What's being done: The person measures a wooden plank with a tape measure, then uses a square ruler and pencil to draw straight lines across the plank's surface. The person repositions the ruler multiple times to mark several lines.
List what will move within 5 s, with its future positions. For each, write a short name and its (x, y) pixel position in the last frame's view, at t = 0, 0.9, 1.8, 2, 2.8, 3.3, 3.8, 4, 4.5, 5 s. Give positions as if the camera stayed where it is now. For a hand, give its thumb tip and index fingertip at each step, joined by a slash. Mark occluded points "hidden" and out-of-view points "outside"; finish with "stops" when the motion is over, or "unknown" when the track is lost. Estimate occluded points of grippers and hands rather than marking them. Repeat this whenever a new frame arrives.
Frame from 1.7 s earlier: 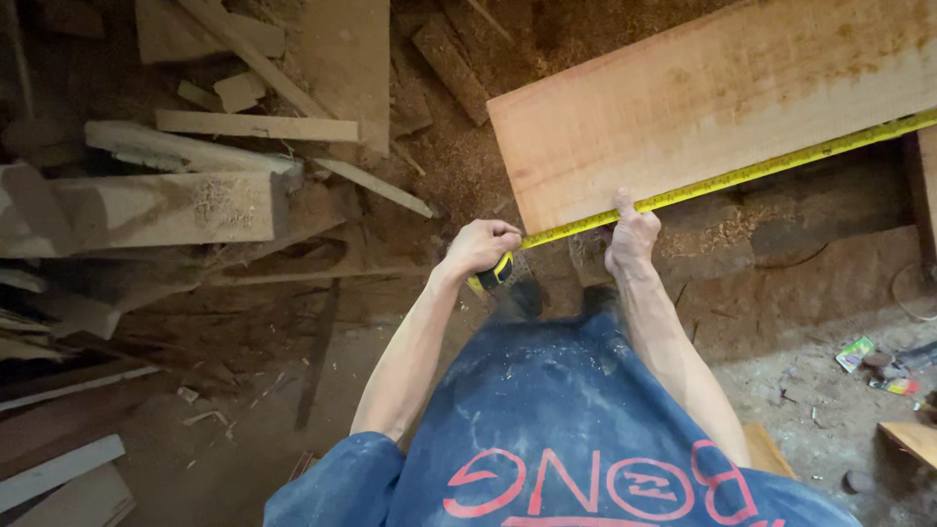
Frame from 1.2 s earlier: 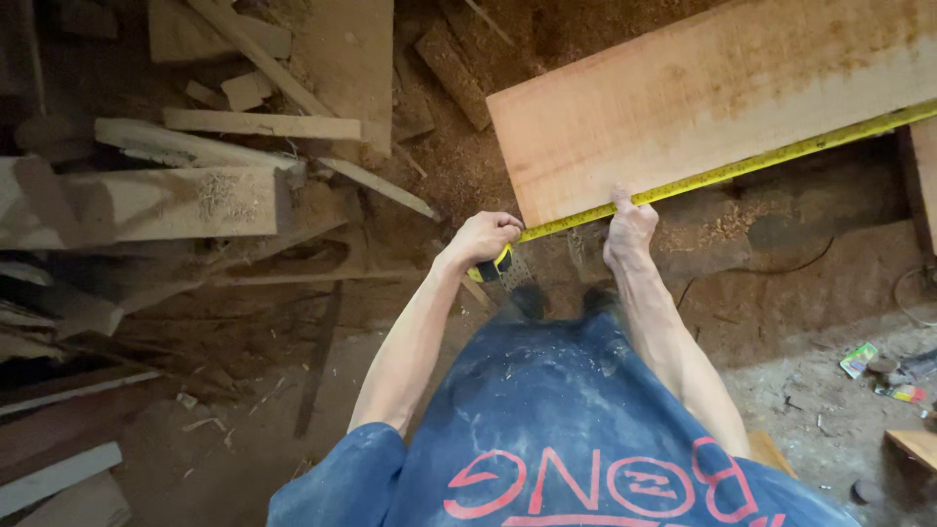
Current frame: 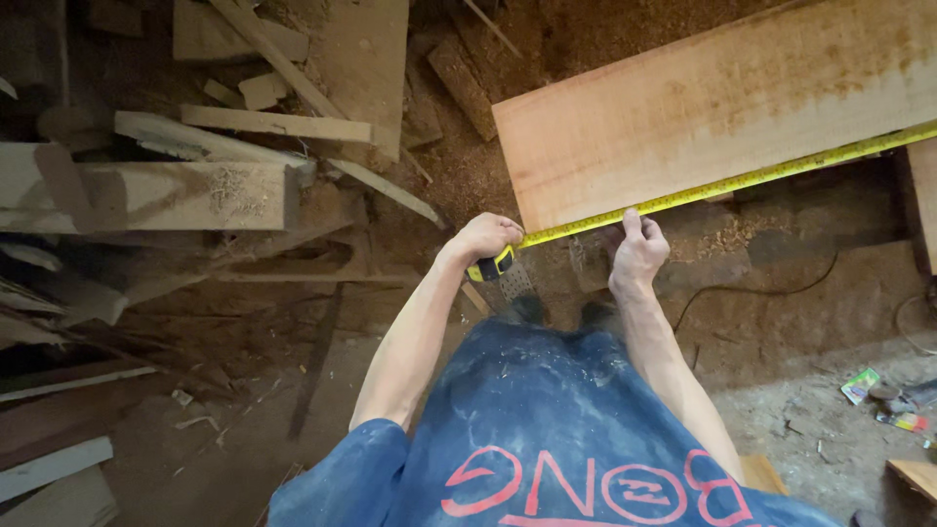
right hand: (634, 211)/(629, 216) (632, 208)/(626, 215) (631, 204)/(625, 212) (632, 205)/(629, 213) (638, 203)/(635, 215) (635, 207)/(631, 218) (634, 205)/(631, 216) (640, 200)/(637, 203) (628, 190)/(635, 182) (624, 197)/(630, 190)

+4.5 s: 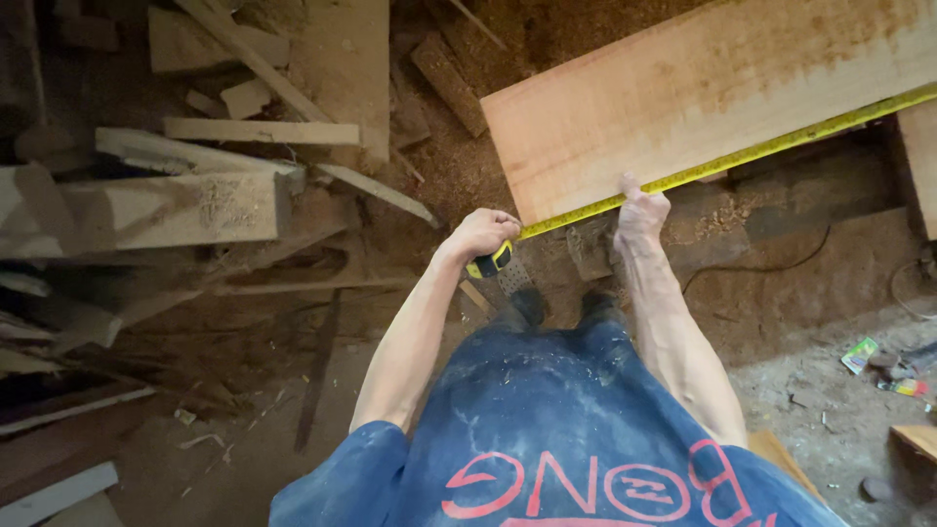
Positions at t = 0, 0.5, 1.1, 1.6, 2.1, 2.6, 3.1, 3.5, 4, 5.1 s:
yellow and black tape measure: (490, 261) (489, 260) (492, 264) (492, 216) (497, 215) (477, 217) (468, 218) (466, 217) (485, 200) (770, 129)
left hand: (515, 231)/(519, 230) (516, 232)/(515, 232) (515, 235)/(514, 234) (515, 188)/(504, 199) (517, 192)/(517, 196) (489, 180)/(492, 181) (474, 185)/(481, 184) (477, 183)/(483, 182) (511, 168)/(503, 174) (773, 118)/(745, 116)
right hand: (627, 174)/(633, 167) (623, 181)/(628, 175) (624, 184)/(629, 177) (648, 147)/(657, 150) (652, 149)/(646, 155) (625, 129)/(624, 127) (609, 112)/(612, 115) (610, 113)/(618, 115) (662, 115)/(667, 125) outside

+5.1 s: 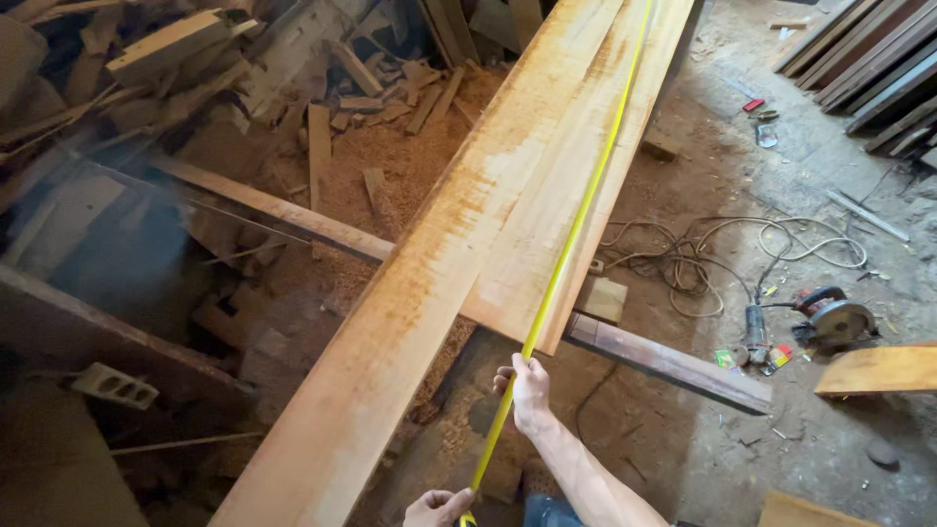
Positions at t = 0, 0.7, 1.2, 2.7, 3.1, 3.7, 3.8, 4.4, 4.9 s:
yellow and black tape measure: (466, 520) (571, 345) (700, 318) hidden hidden hidden hidden hidden hidden
left hand: (464, 495)/(454, 509) (558, 315)/(555, 330) (647, 300)/(657, 318) (729, 175)/(730, 186) (681, 112)/(679, 121) (647, 9)/(640, 15) (634, 4)/(626, 10) (590, 14)/(572, 15) (580, 8)/(564, 10)
right hand: (515, 358)/(511, 366) (567, 312)/(564, 323) (696, 309)/(694, 314) (746, 235)/(741, 239) (701, 177)/(695, 183) (662, 61)/(658, 66) (657, 43)/(653, 48) outside outside

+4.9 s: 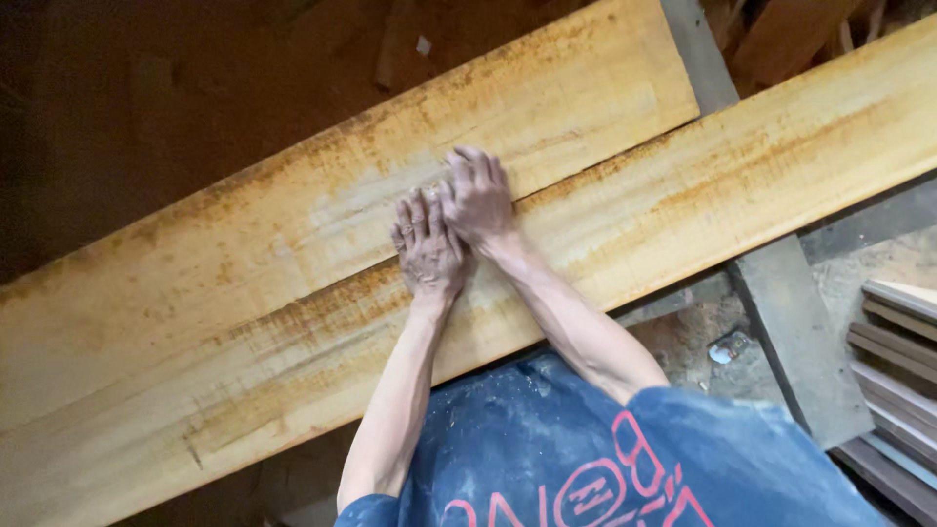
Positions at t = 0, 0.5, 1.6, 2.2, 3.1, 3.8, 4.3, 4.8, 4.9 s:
left hand: (454, 227)/(434, 194) (460, 235)/(441, 209) (453, 232)/(431, 211) (462, 238)/(446, 217) (419, 258)/(390, 237) (420, 239)/(400, 222) (472, 244)/(445, 214) (524, 278)/(524, 258) (546, 306)/(550, 291)
right hand: (443, 185)/(450, 159) (413, 136)/(430, 97) unknown

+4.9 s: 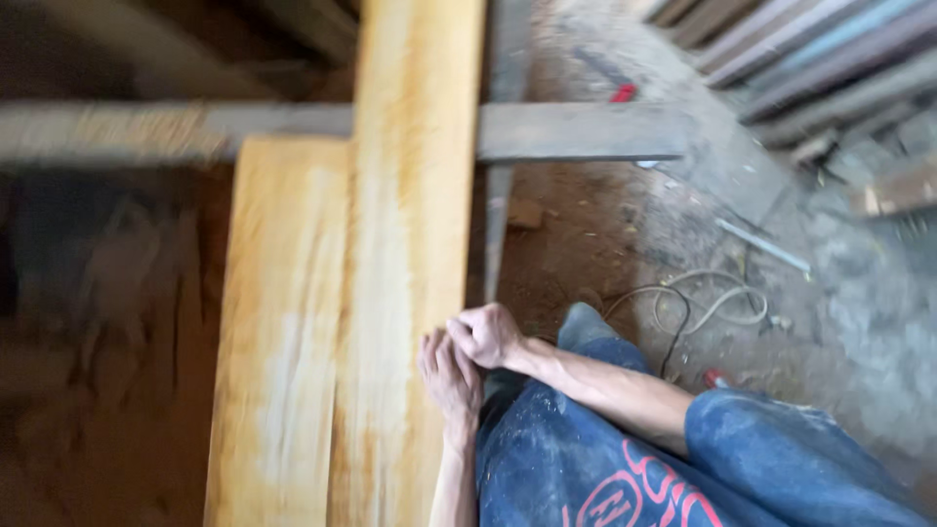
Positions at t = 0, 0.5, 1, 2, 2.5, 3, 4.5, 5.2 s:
metal square ruler with red handle: (611, 78) (611, 78) (611, 78) (611, 78) (579, 94) (594, 80) (435, 270) (422, 270)
dark pencil: hidden hidden hidden (581, 125) hidden hidden (516, 285) (511, 279)
left hand: (458, 346)/(449, 333) (605, 264)/(604, 266) (690, 166)/(677, 157) (591, 158)/(598, 171) (596, 142)/(601, 153) (626, 184)/(625, 197) (514, 295)/(475, 278) (521, 322)/(479, 276)
right hand: (451, 323)/(467, 335) (616, 255)/(620, 267) (667, 221)/(672, 236) (579, 121)/(584, 125) (589, 111)/(590, 119) (618, 126)/(619, 129) (505, 293)/(507, 311) (498, 293)/(504, 308)

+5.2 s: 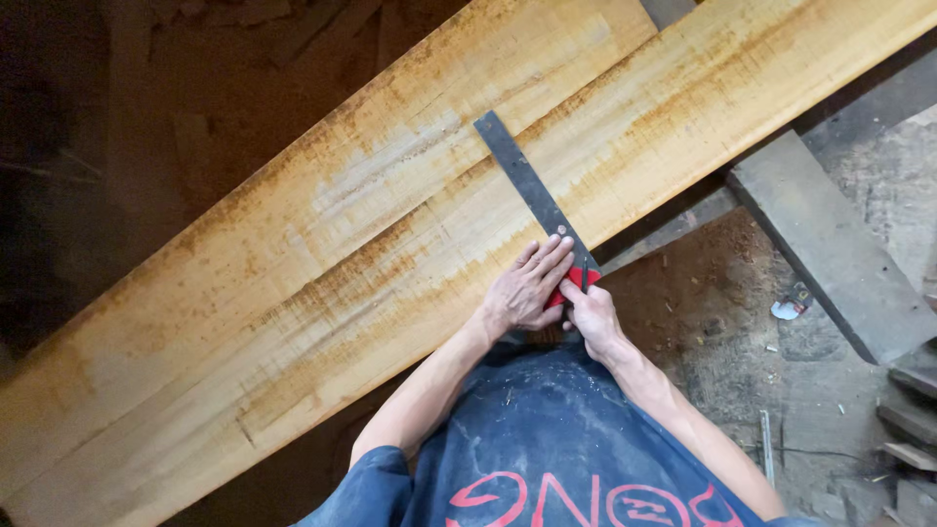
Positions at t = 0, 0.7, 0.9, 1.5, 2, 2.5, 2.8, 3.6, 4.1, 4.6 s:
metal square ruler with red handle: (542, 211) (538, 200) (544, 195) (663, 145) (665, 139) (677, 140) (678, 136) (668, 140) (668, 135) (665, 129)
dark pencil: (584, 278) (588, 230) (603, 232) (744, 234) (796, 185) (799, 179) (804, 191) (780, 183) (767, 153) (707, 71)
left hand: (561, 310)/(569, 254) (562, 310)/(570, 248) (572, 305)/(581, 244) (679, 248)/(695, 186) (688, 245)/(703, 185) (693, 250)/(713, 190) stops
right hand: (566, 278)/(559, 291) (572, 240)/(578, 226) (587, 240)/(594, 226) (755, 218)/(742, 196) (769, 180)/(755, 173) (773, 172)/(761, 169) (784, 182)/(768, 183) (759, 174)/(745, 173) (750, 144)/(744, 136) (692, 67)/(688, 61)

